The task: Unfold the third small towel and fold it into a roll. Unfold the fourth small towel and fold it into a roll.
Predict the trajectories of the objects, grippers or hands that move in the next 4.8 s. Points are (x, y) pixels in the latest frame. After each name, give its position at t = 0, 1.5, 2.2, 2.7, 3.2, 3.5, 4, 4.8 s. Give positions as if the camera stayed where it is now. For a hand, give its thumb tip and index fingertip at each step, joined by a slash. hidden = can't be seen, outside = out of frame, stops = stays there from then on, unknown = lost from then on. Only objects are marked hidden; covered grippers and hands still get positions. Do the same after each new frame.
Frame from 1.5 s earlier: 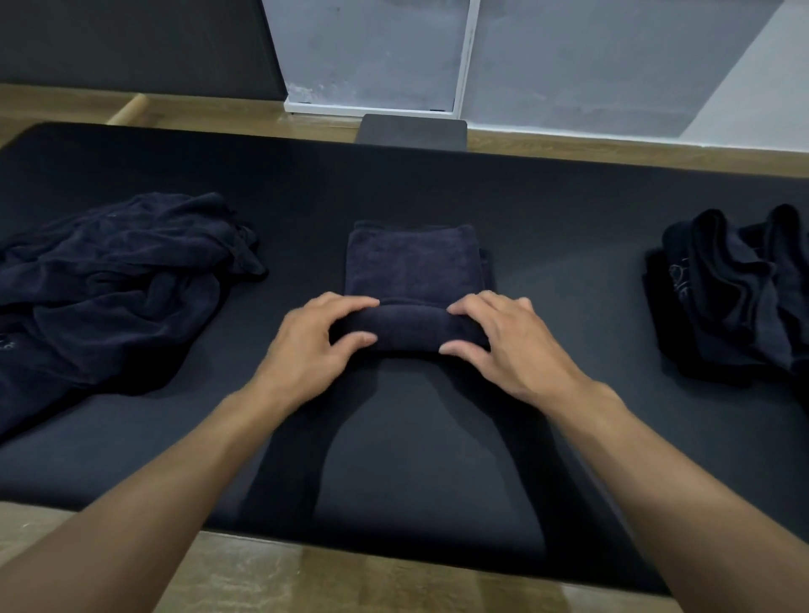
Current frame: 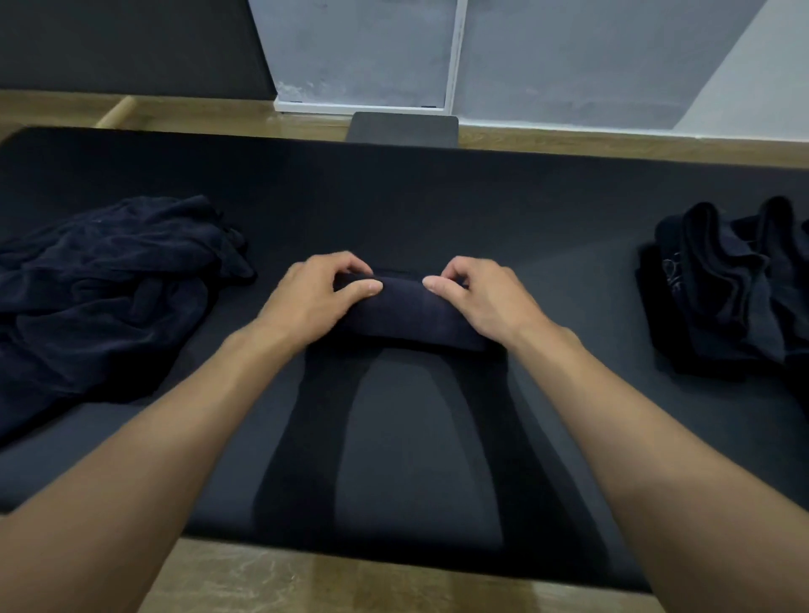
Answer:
small navy towel: (407, 310) (477, 278) (645, 278) (640, 270) (632, 271) (625, 252) stops
small navy towel with logo: (133, 259) (133, 259) (133, 259) (133, 259) (133, 259) (133, 259) (133, 259) (86, 259)
left hand: (375, 280)/(372, 274) (444, 252)/(451, 203) (662, 262)/(635, 291) (663, 283)/(625, 254) (626, 311)/(610, 289) (504, 324)/(505, 312) (228, 300)/(218, 274) (91, 296)/(76, 280)
right hand: (427, 275)/(441, 292) (485, 296)/(495, 277) (694, 288)/(642, 300) (674, 318)/(649, 336) (660, 299)/(681, 279) (606, 327)/(613, 304) (253, 304)/(243, 270) (130, 274)/(161, 258)

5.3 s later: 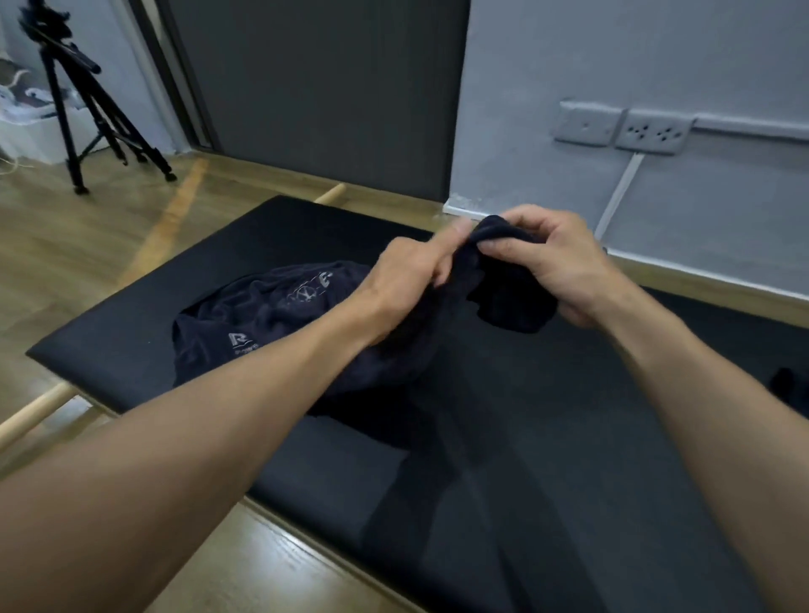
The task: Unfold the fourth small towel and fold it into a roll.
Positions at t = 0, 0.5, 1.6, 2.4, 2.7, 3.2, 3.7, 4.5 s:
small navy towel with logo: (449, 291) (548, 283) outside (553, 386) (535, 426) (535, 381) (535, 381) (561, 331)
left hand: (478, 239)/(453, 294) (776, 198)/(739, 195) unknown
right hand: (478, 251)/(483, 238) outside unknown

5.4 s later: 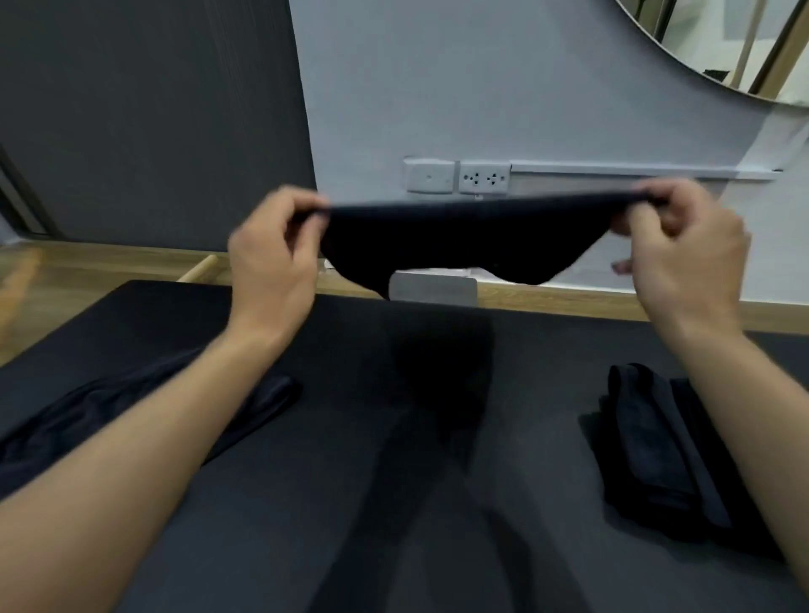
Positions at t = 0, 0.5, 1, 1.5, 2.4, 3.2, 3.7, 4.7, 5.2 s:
small navy towel with logo: (468, 238) (438, 439) (433, 407) (431, 401) (404, 422) (401, 459) (397, 442) (392, 451) (396, 457)
left hand: (316, 211)/(326, 200) (304, 503)/(306, 503) (333, 357)/(339, 353) (400, 370)/(390, 345) (380, 428)/(341, 412) (332, 559)/(354, 530) (358, 512)/(371, 489) (337, 506)/(332, 502) (338, 513)/(355, 501)
right hand: (641, 207)/(623, 189) (615, 479)/(615, 489) (524, 348)/(526, 349) (451, 367)/(454, 344) (471, 432)/(484, 434) (463, 519)/(452, 520) (399, 538)/(391, 487) (448, 547)/(432, 518) (444, 511)/(439, 509)

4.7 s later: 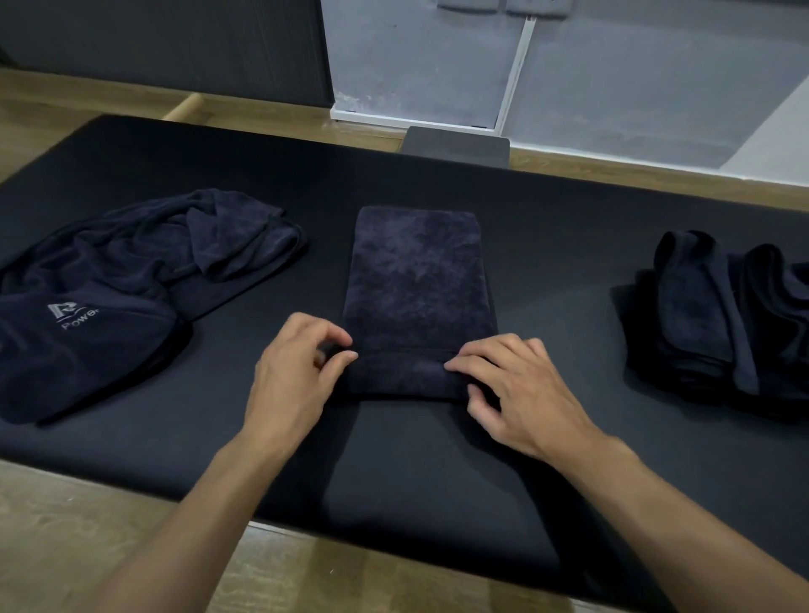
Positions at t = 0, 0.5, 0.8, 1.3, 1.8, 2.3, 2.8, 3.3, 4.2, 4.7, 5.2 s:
small navy towel with logo: (415, 303) (419, 310) (417, 311) (418, 308) (417, 313) (414, 309) (415, 323) (412, 326) (411, 292) (472, 293) (628, 296)
left hand: (357, 352)/(352, 347) (357, 358)/(374, 349) (357, 346)/(365, 341) (371, 378)/(363, 345) (378, 372)/(371, 331) (367, 298)/(359, 302) (383, 327)/(380, 312) (369, 310)/(374, 304) (397, 267)/(383, 272) (463, 248)/(443, 241) (654, 227)/(605, 237)
right hand: (467, 394)/(452, 369) (466, 363)/(459, 362) (487, 356)/(460, 351) (464, 361)/(451, 351) (458, 350)/(446, 327) (454, 335)/(453, 317) (449, 331)/(448, 314) (450, 314)/(455, 313) (437, 311)/(448, 273) (487, 322)/(491, 314) (644, 319)/(623, 332)

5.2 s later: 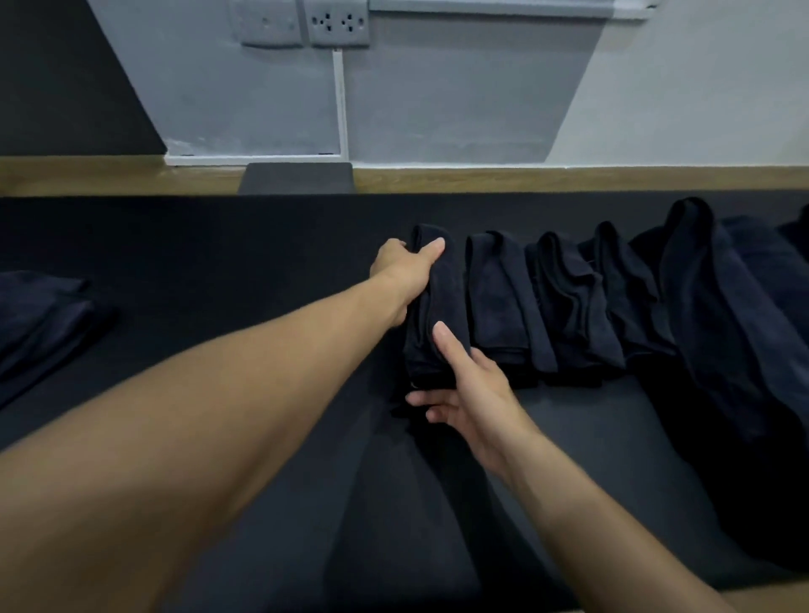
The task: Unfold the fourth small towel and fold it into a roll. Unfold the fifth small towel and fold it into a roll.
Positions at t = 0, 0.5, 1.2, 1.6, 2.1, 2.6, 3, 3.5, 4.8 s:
small navy towel with logo: (439, 303) (461, 288) (446, 283) stops
small navy towel with logo: (40, 322) (40, 322) (40, 322) (40, 322) (40, 322) (40, 322) outside hidden hidden
left hand: (445, 236)/(420, 249) (468, 284)/(428, 263) (419, 306)/(430, 300) (411, 323)/(430, 322) (243, 327)/(254, 305) outside outside unknown
right hand: (432, 329)/(432, 341) (469, 330)/(450, 361) (421, 311)/(413, 319) (407, 317)/(397, 321) (227, 328)/(224, 326) outside outside unknown

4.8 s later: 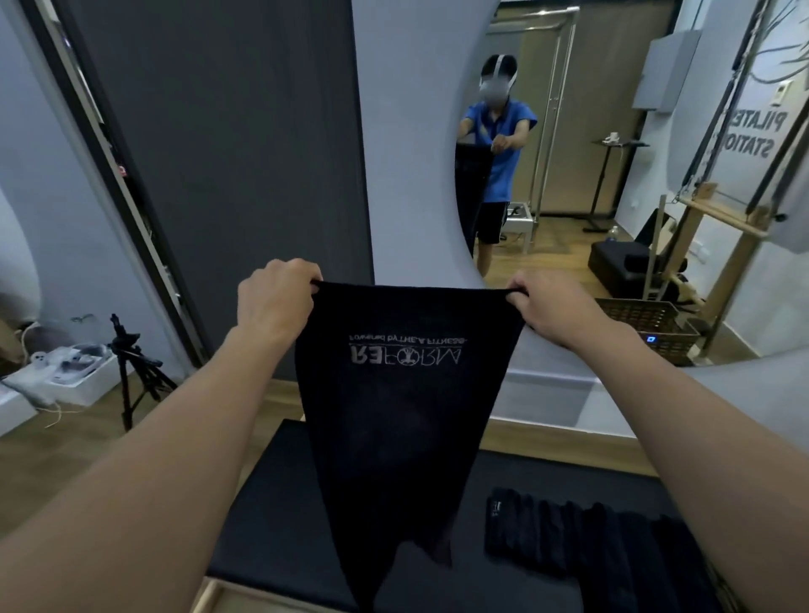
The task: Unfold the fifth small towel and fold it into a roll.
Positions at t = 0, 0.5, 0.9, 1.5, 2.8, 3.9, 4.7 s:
small navy towel with logo: (402, 417) (404, 360) (389, 335) (400, 455) (416, 520) (417, 495) (418, 498)
left hand: (304, 280)/(316, 284) (324, 285)/(334, 285) (331, 297)/(338, 289) (322, 478)/(330, 473) (398, 519)/(392, 505) (380, 471)/(381, 469) (381, 503)/(379, 513)
right hand: (512, 290)/(508, 292) (484, 283)/(476, 285) (466, 294)/(462, 298) (471, 488)/(466, 491) (439, 529)/(442, 511) (460, 475)/(458, 471) (451, 523)/(450, 517)

